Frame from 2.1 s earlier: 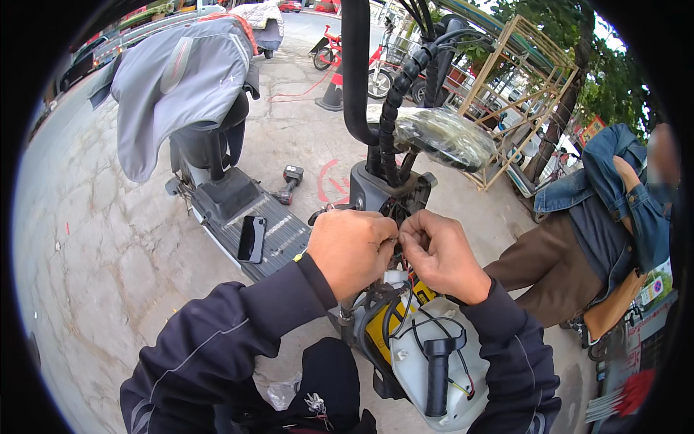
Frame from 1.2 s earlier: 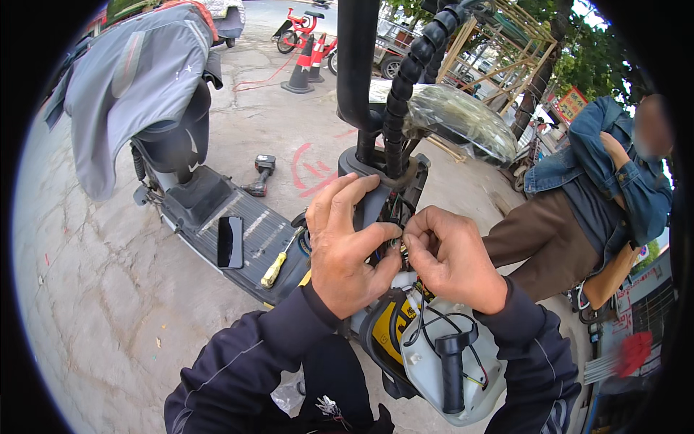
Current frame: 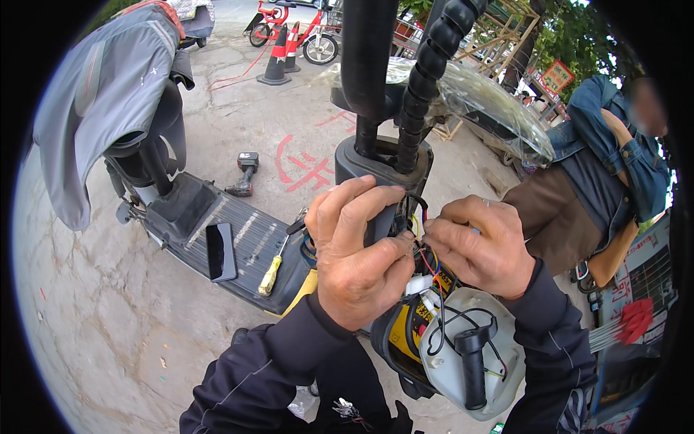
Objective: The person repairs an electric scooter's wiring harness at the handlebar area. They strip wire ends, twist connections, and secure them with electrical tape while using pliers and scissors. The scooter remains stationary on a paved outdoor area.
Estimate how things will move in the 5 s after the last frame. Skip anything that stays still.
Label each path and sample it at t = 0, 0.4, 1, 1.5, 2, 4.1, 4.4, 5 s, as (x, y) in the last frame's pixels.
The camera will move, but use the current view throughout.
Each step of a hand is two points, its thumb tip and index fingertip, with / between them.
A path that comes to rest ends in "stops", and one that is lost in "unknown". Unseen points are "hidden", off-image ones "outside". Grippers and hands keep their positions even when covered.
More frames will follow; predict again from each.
right hand: (438, 245)/(428, 224) (434, 253)/(426, 233) (445, 244)/(433, 223) (429, 240)/(426, 242) (447, 253)/(429, 231) (444, 259)/(427, 239) (427, 249)/(430, 245) (449, 259)/(428, 236)

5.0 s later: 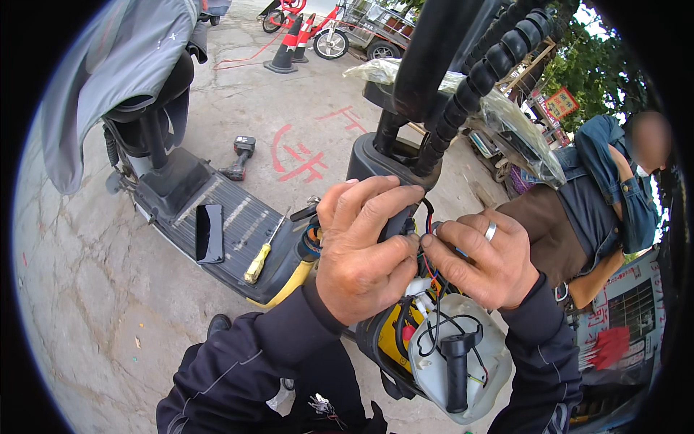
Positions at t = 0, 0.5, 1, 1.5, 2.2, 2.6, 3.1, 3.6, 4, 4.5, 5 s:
right hand: (448, 264)/(432, 239) (432, 246)/(438, 246) (443, 253)/(437, 234) (428, 246)/(429, 246) (442, 262)/(430, 239) (428, 246)/(425, 253) (443, 264)/(431, 237) (428, 245)/(424, 252) (417, 264)/(423, 254) (415, 256)/(422, 256) (420, 262)/(426, 260)

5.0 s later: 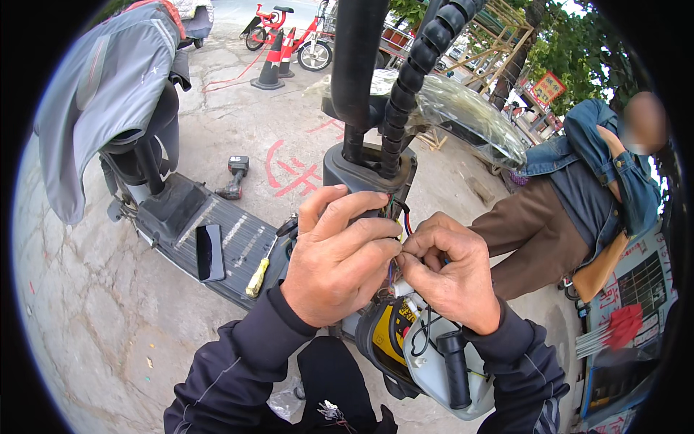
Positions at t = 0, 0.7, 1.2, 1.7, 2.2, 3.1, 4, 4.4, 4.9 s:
nearly used-up roll of black electrical tape: hidden hidden hidden hidden hidden hidden (354, 409) (359, 410) (361, 431)
left hand: (380, 254)/(393, 246) (378, 258)/(393, 249) (376, 256)/(386, 239) (394, 269)/(409, 249) (288, 300)/(261, 308) (216, 306)/(211, 323) (144, 279)/(144, 275) (162, 297)/(162, 290) (331, 415)/(337, 406)
right hand: (403, 261)/(408, 259) (407, 262)/(408, 255) (402, 257)/(407, 251) (504, 270)/(511, 274) (547, 297)/(545, 320) (511, 385)/(501, 398) (339, 419)/(341, 416) (355, 411)/(357, 410) (364, 433)/(362, 419)

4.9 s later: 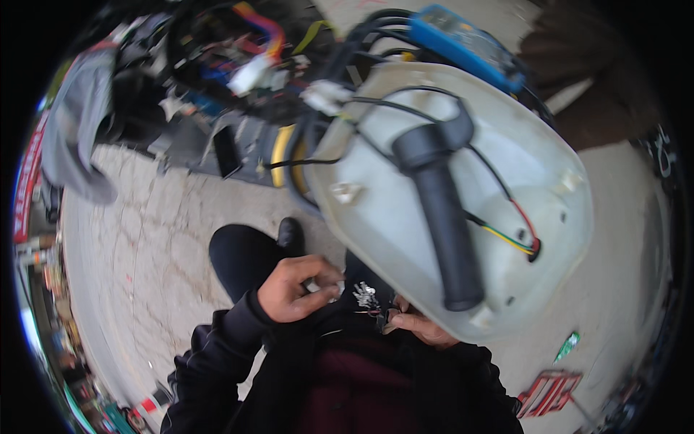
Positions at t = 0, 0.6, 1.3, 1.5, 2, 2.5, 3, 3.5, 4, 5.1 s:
nearly used-up roll of black electrical tape: (391, 317) (342, 295) (327, 271) (320, 247) (321, 245) hidden hidden hidden hidden hidden
short strip of black electrical tape: hidden hidden hidden hidden (297, 262) (288, 234) (279, 206) (281, 190) (276, 134) (277, 88)
left hand: (331, 291)/(339, 279) (312, 296)/(314, 269) (294, 271)/(292, 262) (296, 264)/(291, 255) (300, 265)/(293, 259) (293, 236)/(291, 238) (277, 218)/(282, 205) (262, 225)/(280, 182) (235, 189)/(294, 118) (226, 186)/(307, 86)
right hand: (393, 319)/(395, 300) (338, 291)/(333, 288) (338, 263)/(324, 258) (327, 283)/(319, 251) (309, 261)/(311, 260) (312, 300)/(311, 301) (458, 265)/(458, 269) (486, 281)/(496, 287) (638, 161)/(658, 182) (322, 101)/(271, 77)

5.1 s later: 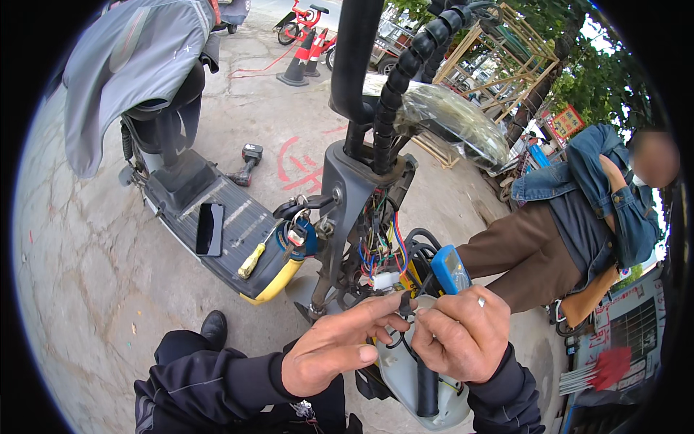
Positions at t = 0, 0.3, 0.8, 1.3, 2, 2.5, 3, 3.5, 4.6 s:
thin colored harness wires: (378, 250) (378, 250) (378, 250) (378, 250) (382, 252) (390, 250) (393, 248) (398, 251) (411, 242)
short strip of black electrical tape: (406, 305) (402, 302) (406, 304) (432, 259) (406, 246) (406, 260) (424, 243) (416, 239) hidden
left hand: (370, 351)/(398, 295) (368, 355)/(395, 298) (369, 350)/(397, 302) (361, 322)/(377, 292) (367, 277)/(372, 253) (380, 280)/(389, 257) (389, 277)/(410, 259) (388, 270)/(405, 260) (398, 262)/(404, 241)
right hand: (420, 322)/(425, 313) (414, 318)/(413, 305) (414, 318)/(412, 308) (435, 262)/(438, 265) (416, 245)/(411, 244) (413, 259)/(416, 260) (429, 243)/(432, 240) (421, 241)/(422, 236) (424, 232)/(423, 229)

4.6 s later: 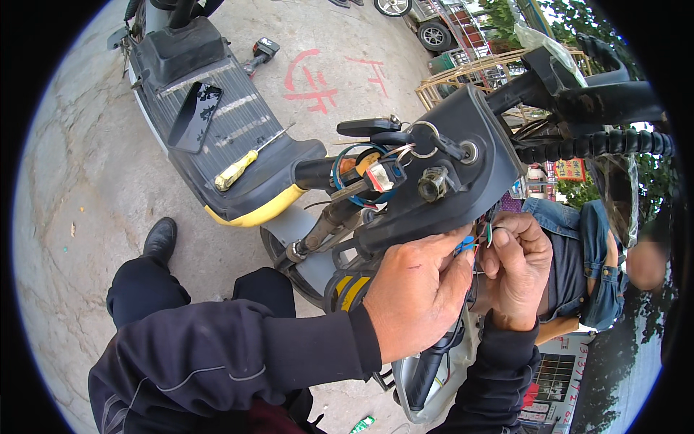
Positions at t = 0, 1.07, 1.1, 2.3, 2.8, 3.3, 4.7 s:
thin colored harness wires: (485, 235) (485, 236) (485, 236) (484, 239) (469, 236) (465, 227) (467, 224)
short strip of black electrical tape: hidden hidden hidden (486, 249) (463, 253) (461, 236) (458, 222)
left hand: (473, 256)/(471, 228) (474, 271)/(471, 226) (472, 272)/(471, 227) (461, 276)/(477, 231) (457, 264)/(463, 225) (455, 238)/(456, 219) (453, 225)/(450, 213)
right hand: (498, 231)/(495, 226) (499, 233)/(496, 228) (499, 234)/(496, 228) (500, 250)/(482, 233) (475, 262)/(468, 234) (477, 236)/(465, 229) (473, 222)/(479, 212)

